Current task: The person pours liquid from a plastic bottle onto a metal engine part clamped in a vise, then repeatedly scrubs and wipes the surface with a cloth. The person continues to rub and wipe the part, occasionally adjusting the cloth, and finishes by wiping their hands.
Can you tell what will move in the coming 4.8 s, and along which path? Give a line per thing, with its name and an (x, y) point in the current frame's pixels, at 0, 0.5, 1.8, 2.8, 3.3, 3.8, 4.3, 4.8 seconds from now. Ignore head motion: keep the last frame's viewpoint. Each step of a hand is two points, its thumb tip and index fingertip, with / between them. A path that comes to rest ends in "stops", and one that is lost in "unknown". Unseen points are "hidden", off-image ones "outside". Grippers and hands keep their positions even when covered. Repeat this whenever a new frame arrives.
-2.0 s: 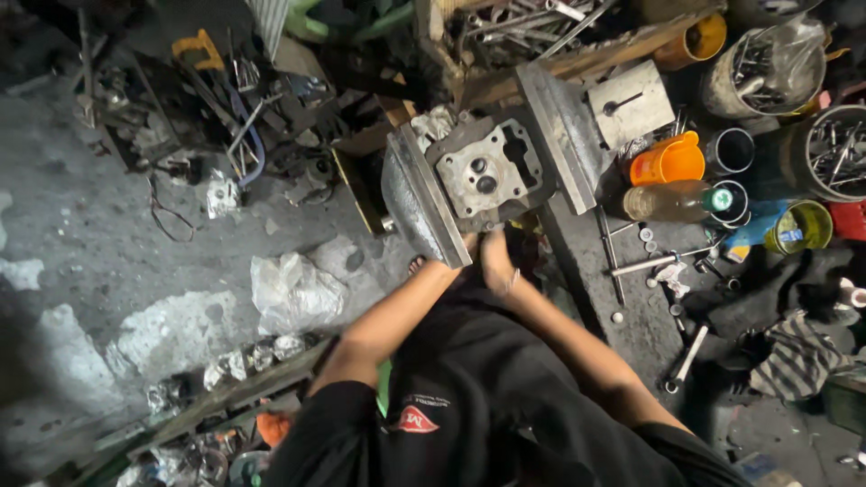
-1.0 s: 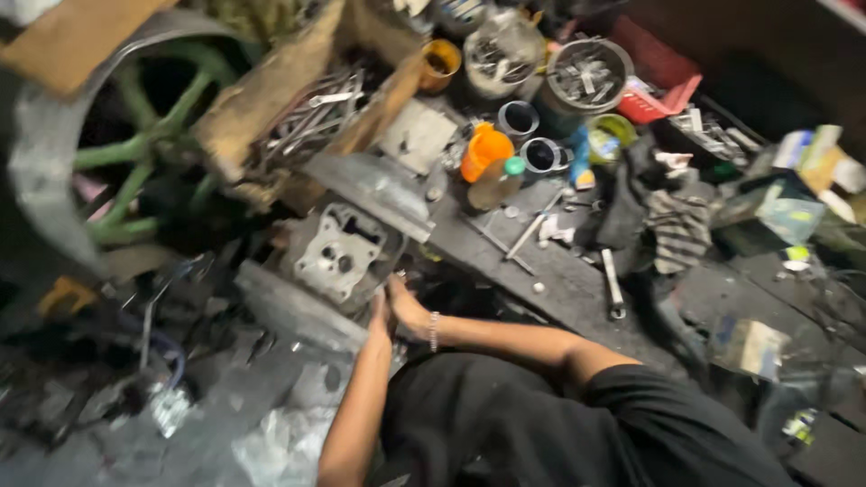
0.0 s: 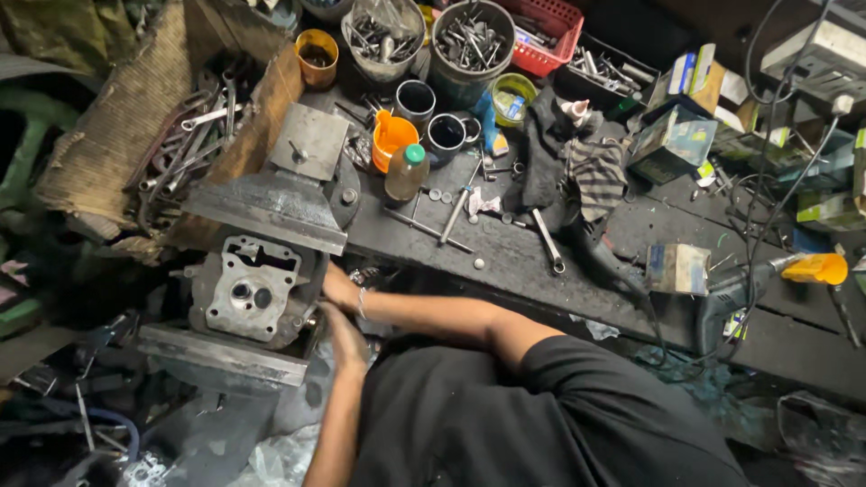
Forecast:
left hand: (320, 307)/(335, 296) (323, 306)/(337, 293) (331, 300)/(341, 295) (327, 291)/(324, 281) (325, 287)/(321, 277) (319, 289)/(315, 283) (319, 287)/(320, 279) (331, 294)/(332, 287)
right hand: (312, 275)/(305, 269) (310, 291)/(311, 284) (312, 263)/(297, 268) (336, 270)/(322, 269) (342, 273)/(332, 276) (336, 276)/(324, 290) (334, 273)/(324, 277) (331, 271)/(321, 274)

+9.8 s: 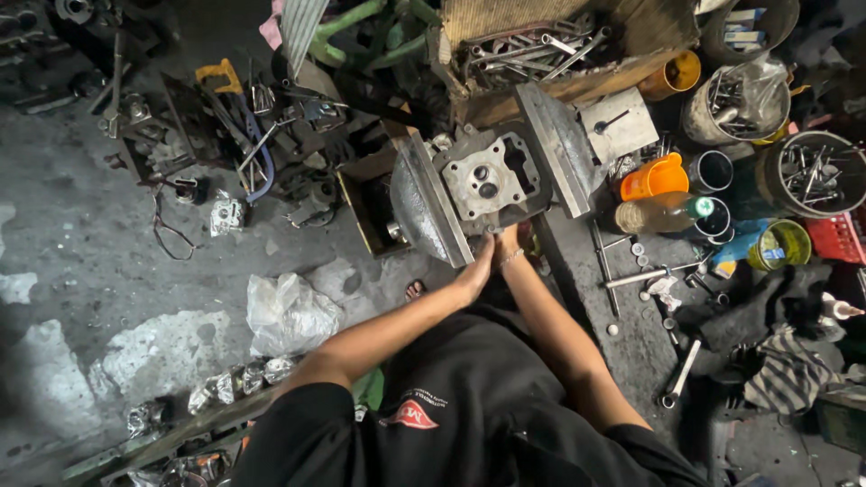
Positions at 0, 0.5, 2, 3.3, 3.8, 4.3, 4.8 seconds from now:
left hand: (488, 234)/(487, 227) (484, 235)/(483, 229) (477, 212)/(475, 205) (481, 233)/(479, 225) (479, 231)/(475, 225) (484, 219)/(480, 205) (477, 214)/(470, 206)

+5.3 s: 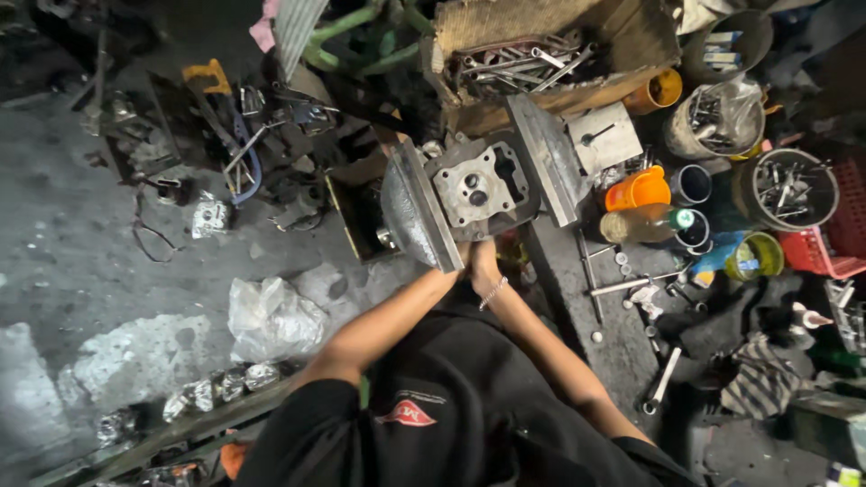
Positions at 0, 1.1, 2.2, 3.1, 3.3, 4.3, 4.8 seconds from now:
thin dark rod tool: hidden hidden hidden (482, 239) (486, 239) (493, 231) (499, 224)
left hand: (477, 215)/(469, 205) (477, 240)/(474, 237) (461, 253)/(458, 248) (434, 121)/(432, 122) (436, 121)/(431, 128) (422, 113)/(430, 126) (414, 113)/(423, 124)
right hand: (488, 217)/(478, 208) (488, 209)/(484, 201) (490, 226)/(483, 222) (487, 260)/(488, 257) (490, 257)/(490, 259) (478, 233)/(496, 216) (485, 220)/(489, 205)

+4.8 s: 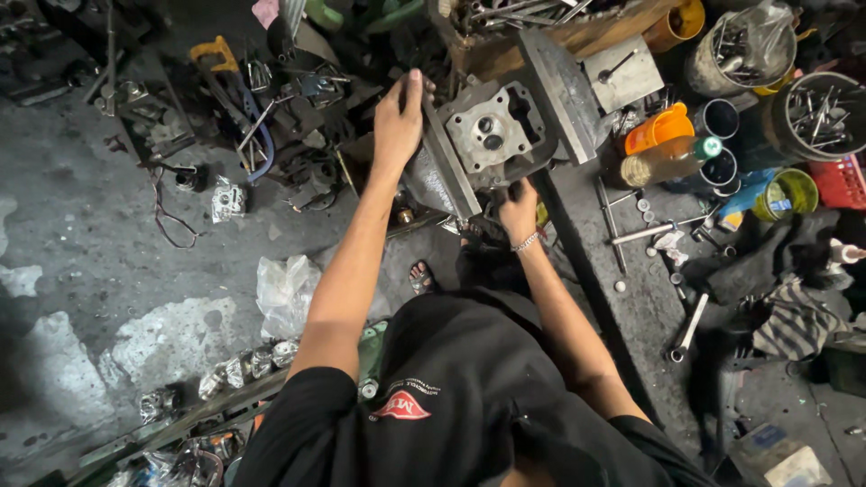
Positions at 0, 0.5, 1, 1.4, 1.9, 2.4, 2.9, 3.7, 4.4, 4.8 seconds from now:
left hand: (416, 75)/(427, 87) (404, 203)/(381, 182) (488, 180)/(479, 172) (479, 202)/(475, 203) (482, 198)/(476, 196) (485, 190)/(478, 187) (482, 187)/(472, 182) (473, 209)/(467, 206) (468, 212)/(474, 209) (473, 215)/(468, 217)
right hand: (498, 187)/(502, 172) (501, 190)/(506, 170) (488, 187)/(476, 180) (502, 178)/(487, 174) (502, 189)/(491, 183) (503, 193)/(491, 188) (496, 196)/(484, 189) (491, 192)/(484, 182) (480, 189)/(474, 184) (489, 194)/(480, 187)

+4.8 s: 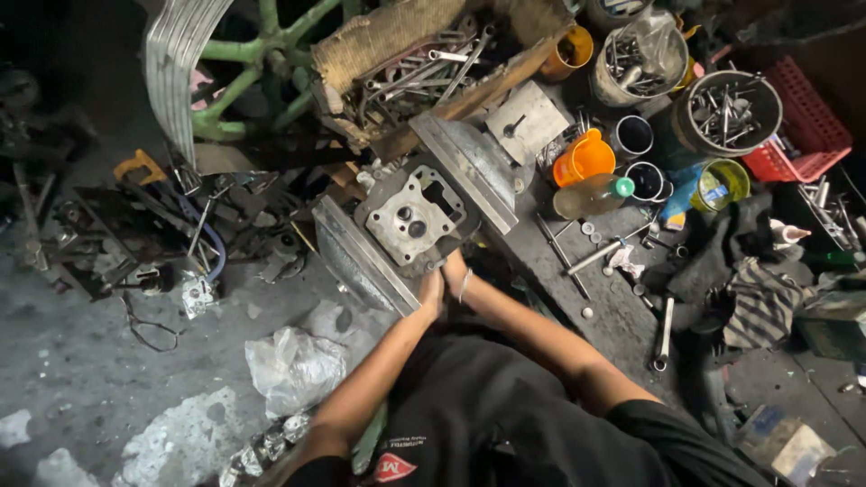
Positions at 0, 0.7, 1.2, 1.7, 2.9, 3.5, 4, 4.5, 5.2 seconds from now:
right hand: (438, 227)/(428, 221) (442, 226)/(431, 219) (446, 234)/(435, 229) (439, 236)/(430, 234) (442, 220)/(433, 214) (456, 229)/(445, 222) (454, 233)/(443, 228) (443, 245)/(438, 233) (472, 249)/(469, 243)

